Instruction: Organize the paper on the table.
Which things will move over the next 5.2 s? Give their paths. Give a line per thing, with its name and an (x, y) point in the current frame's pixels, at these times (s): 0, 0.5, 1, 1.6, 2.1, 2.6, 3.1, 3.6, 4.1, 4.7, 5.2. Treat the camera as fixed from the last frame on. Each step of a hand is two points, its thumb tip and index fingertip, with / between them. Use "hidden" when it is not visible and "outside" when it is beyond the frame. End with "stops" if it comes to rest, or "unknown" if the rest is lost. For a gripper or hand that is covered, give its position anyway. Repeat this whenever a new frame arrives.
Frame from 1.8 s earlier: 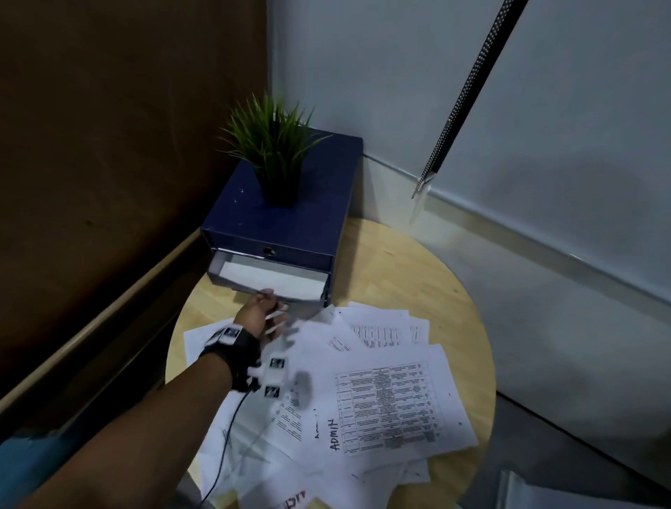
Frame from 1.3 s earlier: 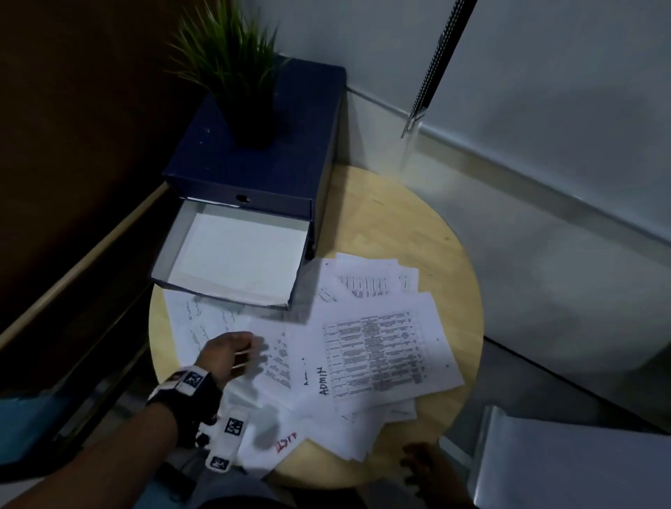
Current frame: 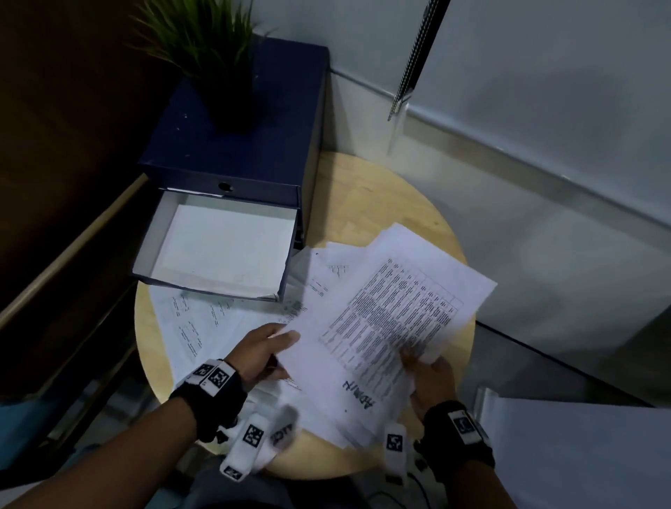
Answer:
stack of printed papers: (386, 320) (342, 351) (235, 345) (246, 340) (264, 334) (276, 307) (315, 309) (253, 295) (242, 303) (271, 298) (323, 296)
task list sheets: hidden hidden (320, 354) (324, 378) (362, 355) (427, 280) (325, 302) hidden hidden hidden hidden
task list sheets: hidden hidden hidden hidden hidden hidden hidden (344, 361) (333, 360) (464, 249) (338, 291)
left hand: (299, 337)/(300, 333) (309, 347)/(309, 343) (187, 340)/(194, 339) (199, 343)/(185, 359) (217, 332)/(202, 349) (237, 307)/(225, 330) (259, 286)/(268, 314) (210, 313)/(197, 328) (195, 322)/(187, 332) (235, 317)/(221, 341) (267, 318)/(261, 339)
right hand: (402, 347)/(400, 343) (367, 368)/(363, 352) (346, 339)/(353, 308) (345, 356)/(352, 329) (392, 348)/(391, 352) (443, 331)/(436, 307) (357, 323)/(359, 298) (368, 339)/(366, 328) (342, 355)/(363, 324) (473, 292)/(475, 278) (371, 324)/(376, 293)

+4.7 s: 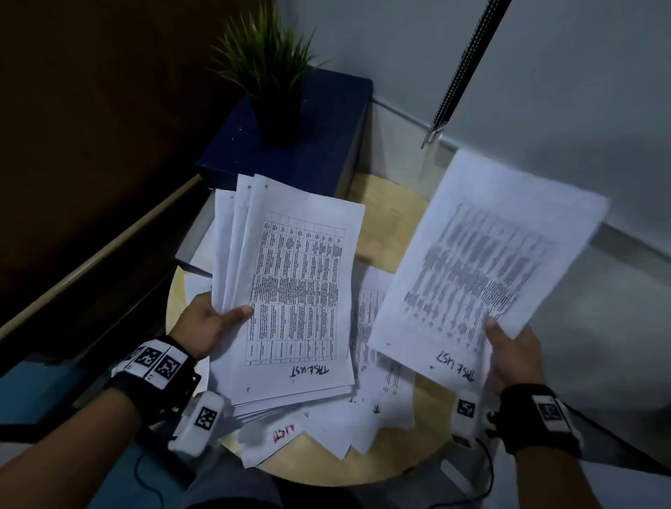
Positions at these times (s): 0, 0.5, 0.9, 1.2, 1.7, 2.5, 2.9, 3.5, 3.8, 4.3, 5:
stack of printed papers: (291, 294) (339, 298) (324, 306) (294, 300) (268, 296) (277, 293) (274, 292) (275, 278) (266, 261) (335, 281) (322, 285)
task list sheets: (482, 273) (353, 294) hidden hidden hidden hidden hidden hidden hidden hidden hidden
printed table sheets: (369, 325) (369, 325) (369, 325) (369, 325) (372, 334) (379, 345) (381, 346) (460, 304) (518, 265) (334, 275) hidden
left hand: (257, 304)/(242, 325) (286, 305)/(278, 326) (290, 316)/(274, 324) (256, 308)/(241, 317) (232, 305)/(216, 314) (247, 301)/(226, 312) (241, 301)/(225, 312) (241, 285)/(230, 292) (229, 270)/(220, 276) (282, 286)/(288, 283) (272, 277)/(274, 279)
right hand: (487, 316)/(491, 303) (381, 329)/(390, 304) (354, 332)/(371, 304) (360, 340)/(363, 332) (361, 351)/(410, 342) (367, 369)/(419, 369) (391, 365)/(410, 365) (459, 339)/(470, 334) (492, 316)/(490, 310) (383, 303)/(389, 294) (393, 315)/(389, 279)

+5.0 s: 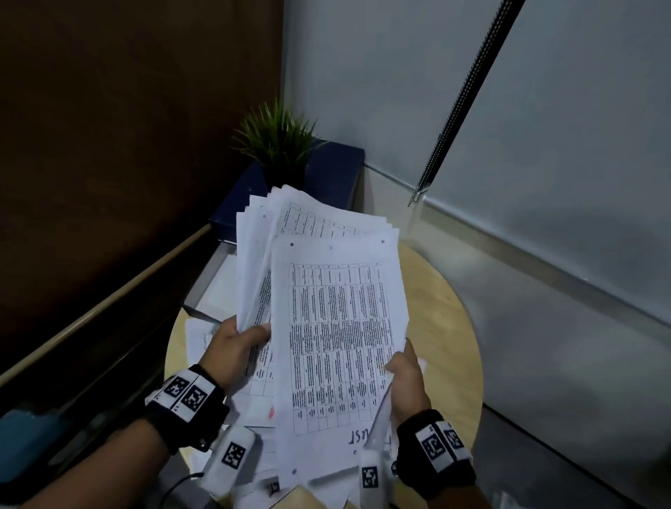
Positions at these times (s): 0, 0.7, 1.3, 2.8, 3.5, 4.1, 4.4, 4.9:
stack of printed papers: (323, 331) (302, 297) (309, 301) (209, 273) (207, 296) (230, 286) (260, 285) (307, 311)
task list sheets: hidden hidden hidden (344, 385) (293, 414) (350, 375) (465, 305) (302, 302)
left hand: (280, 323)/(280, 325) (258, 297)/(250, 305) (271, 313)/(252, 321) (173, 289)/(165, 299) (168, 321)/(160, 328) (190, 307)/(187, 312) (223, 304)/(219, 311) (261, 329)/(261, 336)
right hand: (388, 360)/(383, 326) (356, 342)/(364, 323) (345, 355)/(353, 339) (387, 410)/(389, 388) (321, 406)/(337, 361) (396, 396)/(405, 380) (478, 358)/(481, 354) (350, 345)/(347, 330)

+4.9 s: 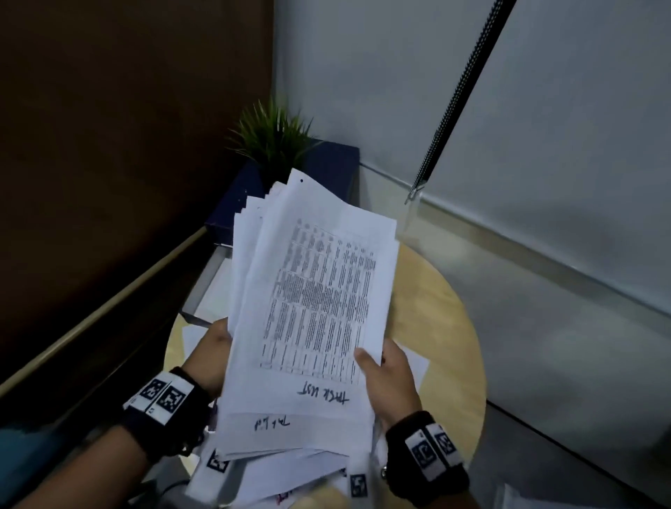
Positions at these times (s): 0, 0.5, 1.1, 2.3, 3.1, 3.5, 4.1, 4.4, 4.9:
stack of printed papers: (312, 313) (312, 319) (239, 306) (247, 305) (312, 340) (323, 343) (422, 390) (407, 400) (405, 396)
task list sheets: hidden hidden (362, 406) (446, 319) (320, 340) hidden hidden hidden hidden
admin sheets: hidden hidden (326, 355) (326, 355) (326, 355) (326, 355) (326, 355) (291, 366) (296, 359)
left hand: (266, 334)/(267, 341) (278, 328)/(276, 323) (202, 328)/(201, 332) (209, 323)/(211, 326) (267, 349)/(276, 350) (283, 348)/(272, 348) (234, 401)/(237, 403) (273, 410)/(247, 392) (263, 392)/(256, 380)
right hand: (357, 346)/(353, 330) (352, 359)/(370, 326) (380, 409)/(405, 407) (460, 344)/(467, 339) (355, 349)/(359, 332) (353, 373)/(352, 349) (426, 412)/(430, 419) (410, 417)/(437, 431) (416, 407)/(425, 415)

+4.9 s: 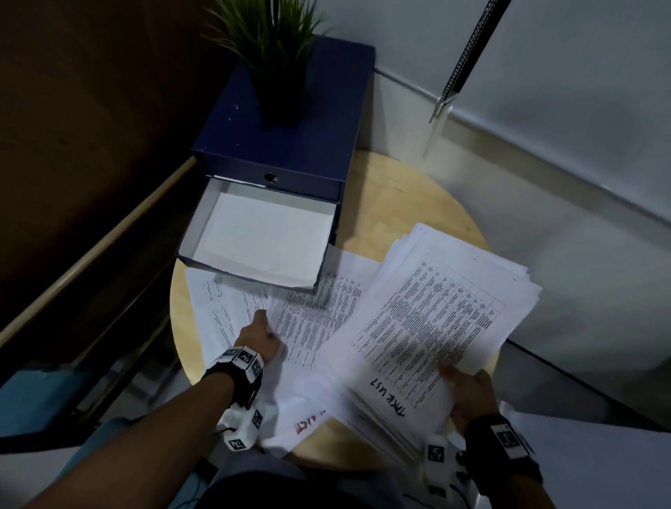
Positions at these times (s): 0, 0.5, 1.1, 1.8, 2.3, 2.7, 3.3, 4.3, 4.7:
stack of printed papers: (425, 338) (437, 344) (453, 360) (407, 315) (408, 304) (414, 322) (397, 356) (387, 362) (391, 365)
admin sheets: (315, 315) (337, 317) (404, 304) (418, 317) (420, 301) hidden hidden hidden hidden
task list sheet: hidden (272, 315) (272, 315) (272, 315) (272, 315) (272, 315) (288, 337) (411, 338) (400, 363)
left hand: (276, 334)/(267, 323) (285, 339)/(288, 311) (323, 313)/(340, 290) (328, 304)/(326, 309) (336, 306)/(339, 268) (357, 340)/(360, 283) (254, 352)/(239, 344) (352, 297)/(345, 285) (353, 347)/(355, 314)
right hand: (438, 351)/(443, 355) (448, 371)/(448, 364) (472, 383)/(480, 381) (445, 348)/(439, 331) (447, 336)/(445, 313) (432, 351)/(437, 326) (418, 385)/(426, 388) (437, 357)/(422, 364) (401, 375)/(414, 363)

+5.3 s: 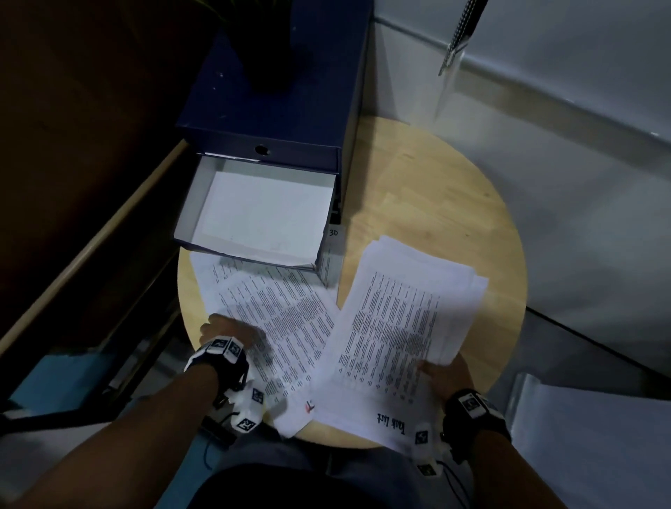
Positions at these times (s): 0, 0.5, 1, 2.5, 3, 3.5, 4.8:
sheet with red task list label: (278, 331) (296, 337) (417, 300) (384, 342) hidden hidden hidden
admin sheet numbered 30: hidden hidden (286, 310) (289, 307) (375, 302) (414, 319) (394, 336)
printed admin sheet: hidden (219, 289) (219, 289) (219, 289) (219, 289) (219, 289) (302, 314)
left hand: (258, 332)/(220, 328) (268, 343)/(256, 328) (346, 362)/(366, 332) (273, 331)/(237, 311) (328, 355)/(345, 331) (350, 306)/(347, 284) (270, 321)/(258, 306)
right hand: (415, 362)/(430, 346) (416, 362)/(430, 346) (414, 361)/(428, 348) (421, 364)/(422, 362) (418, 359)/(424, 347) (437, 345)/(426, 343) (418, 361)/(422, 343)

